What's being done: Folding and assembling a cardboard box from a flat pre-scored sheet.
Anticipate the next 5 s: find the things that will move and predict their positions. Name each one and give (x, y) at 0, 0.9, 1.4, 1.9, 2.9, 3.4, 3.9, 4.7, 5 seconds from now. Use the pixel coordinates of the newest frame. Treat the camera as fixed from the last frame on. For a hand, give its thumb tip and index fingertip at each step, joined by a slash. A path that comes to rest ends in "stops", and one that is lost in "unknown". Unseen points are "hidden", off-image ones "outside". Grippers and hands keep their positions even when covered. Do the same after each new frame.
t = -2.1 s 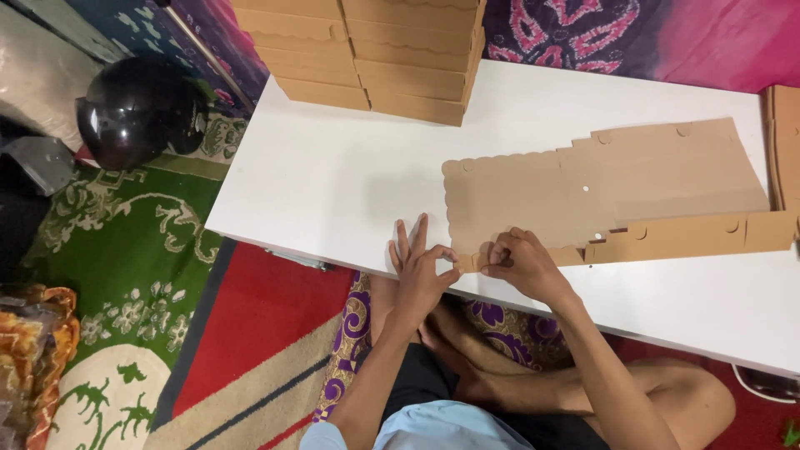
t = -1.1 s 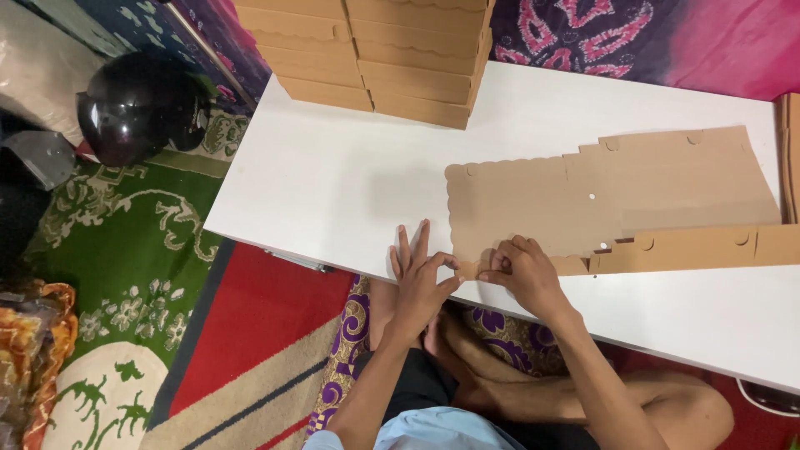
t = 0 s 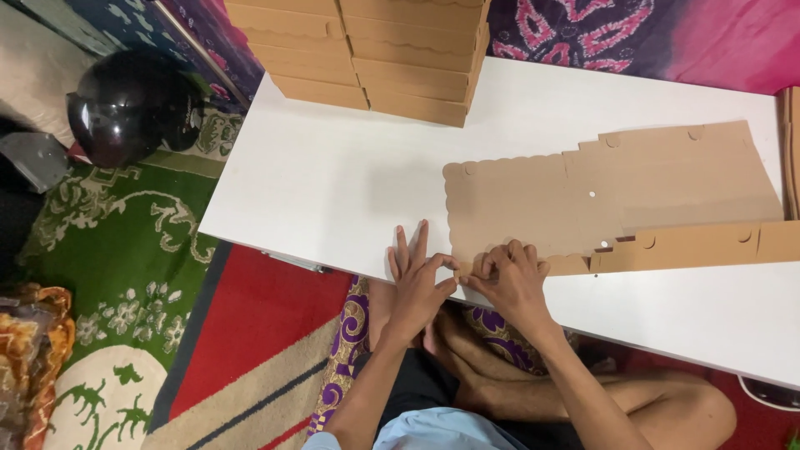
left hand: (455, 281)/(456, 270) (455, 282)/(455, 271) (455, 282)/(456, 270) (454, 282)/(454, 272) (450, 281)/(456, 272) (457, 282)/(454, 272) (455, 284)/(455, 273) (468, 277)/(452, 274) (472, 275)/(450, 273)
right hand: (467, 280)/(487, 276) (469, 280)/(487, 275) (468, 281)/(486, 275) (467, 281)/(488, 278) (474, 281)/(493, 279) (475, 281)/(491, 280) (473, 280)/(490, 277) (485, 283)/(488, 280) (485, 285)/(487, 279)

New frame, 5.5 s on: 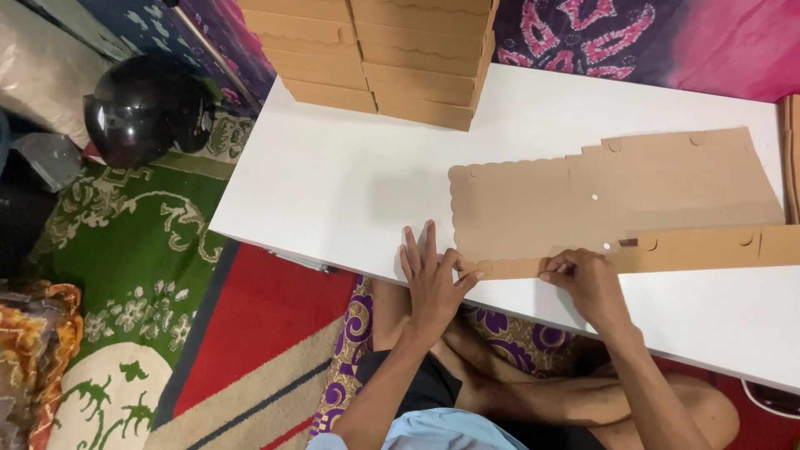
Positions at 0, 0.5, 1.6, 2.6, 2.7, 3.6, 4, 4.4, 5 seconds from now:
flat brown die-cut cardboard box sheet: (609, 207) (611, 208) (613, 209) (602, 195) (593, 193) (518, 207) (507, 198) stops
left hand: (483, 273)/(459, 271) (485, 273)/(458, 273) (478, 282)/(468, 266) (463, 226)/(456, 196) (460, 233)/(452, 199) (375, 207)/(398, 186) (570, 271)/(574, 248) (626, 266)/(614, 254) (623, 270)/(618, 252)
right hand: (542, 282)/(547, 274) (575, 279)/(586, 276) (654, 284)/(668, 280) (708, 265)/(703, 258) (715, 259)/(690, 251) (658, 278)/(668, 260) (633, 266)/(644, 260) (616, 266)/(640, 254) (670, 286)/(694, 275)

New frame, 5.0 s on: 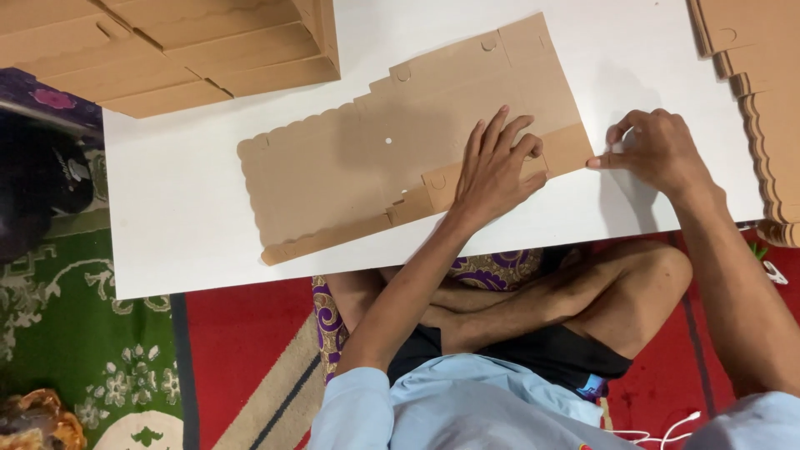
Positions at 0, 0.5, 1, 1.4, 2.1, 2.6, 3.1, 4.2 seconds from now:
flat brown die-cut cardboard box sheet: (406, 146) (404, 146) (406, 154) (427, 159) (473, 139) (505, 120) (510, 116) (453, 72)
left hand: (542, 177)/(531, 159) (541, 167)/(530, 164) (370, 219)/(338, 173) (386, 244)/(351, 202) (424, 249)/(404, 210) (467, 251)/(471, 228) (415, 208)/(418, 185) (434, 176)/(425, 155)
right hand: (594, 172)/(614, 151) (589, 159)/(588, 151) (570, 166)/(602, 144) (589, 149)/(599, 146) (590, 151)/(602, 132) (564, 145)/(582, 119) (597, 106)/(600, 92) (517, 118)/(529, 80)

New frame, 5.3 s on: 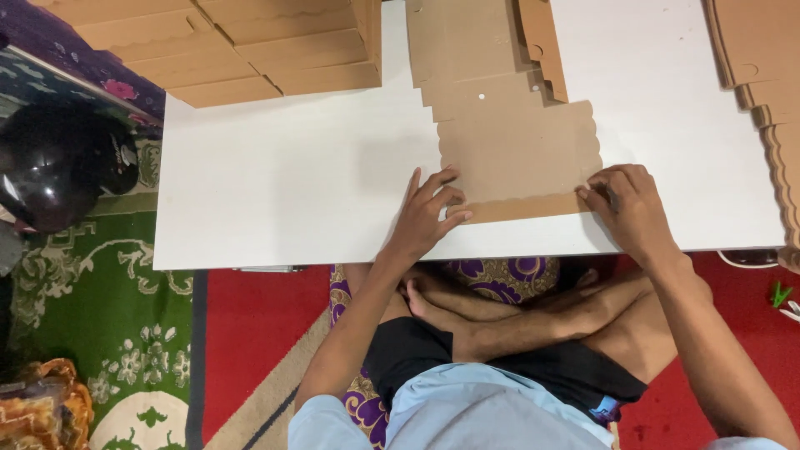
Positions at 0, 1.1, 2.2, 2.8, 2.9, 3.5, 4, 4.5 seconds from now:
left hand: (471, 216)/(460, 208) (458, 235)/(460, 230) (456, 230)/(461, 225) (459, 228)/(462, 226) (456, 228)/(460, 226) (451, 228)/(449, 230) (451, 225)/(448, 229) (466, 225)/(454, 215)
right hand: (582, 195)/(594, 186) (474, 232)/(484, 222) (590, 229)/(598, 205) (477, 235)/(483, 227) (469, 238)/(482, 228) (467, 234)/(477, 221) (499, 230)/(521, 210) (526, 235)/(554, 212)

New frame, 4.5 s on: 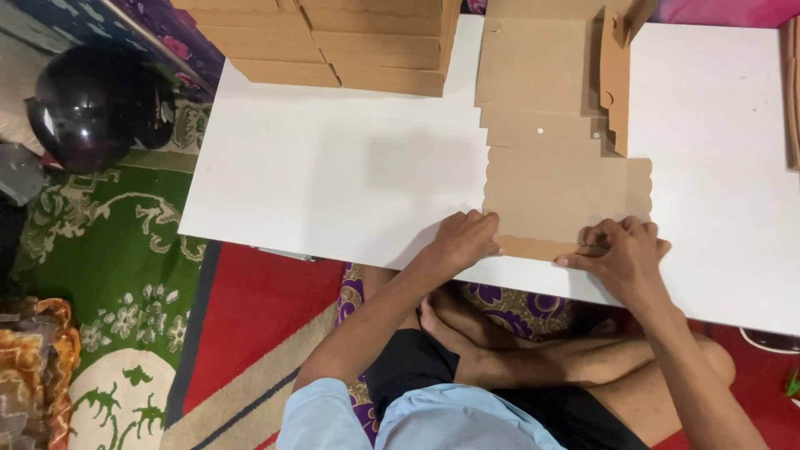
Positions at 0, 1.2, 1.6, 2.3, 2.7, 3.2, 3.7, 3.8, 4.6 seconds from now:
left hand: (497, 248)/(486, 236) (486, 255)/(483, 248) (489, 257)/(484, 255) (489, 252)/(485, 250) stops
right hand: (555, 270)/(586, 252) (619, 279)/(615, 270) (500, 261)/(504, 254) (520, 263)/(536, 253) (576, 273)/(607, 257) (619, 275)/(633, 260) (497, 258)/(504, 251) (499, 257)/(506, 248) (600, 271)/(625, 270)

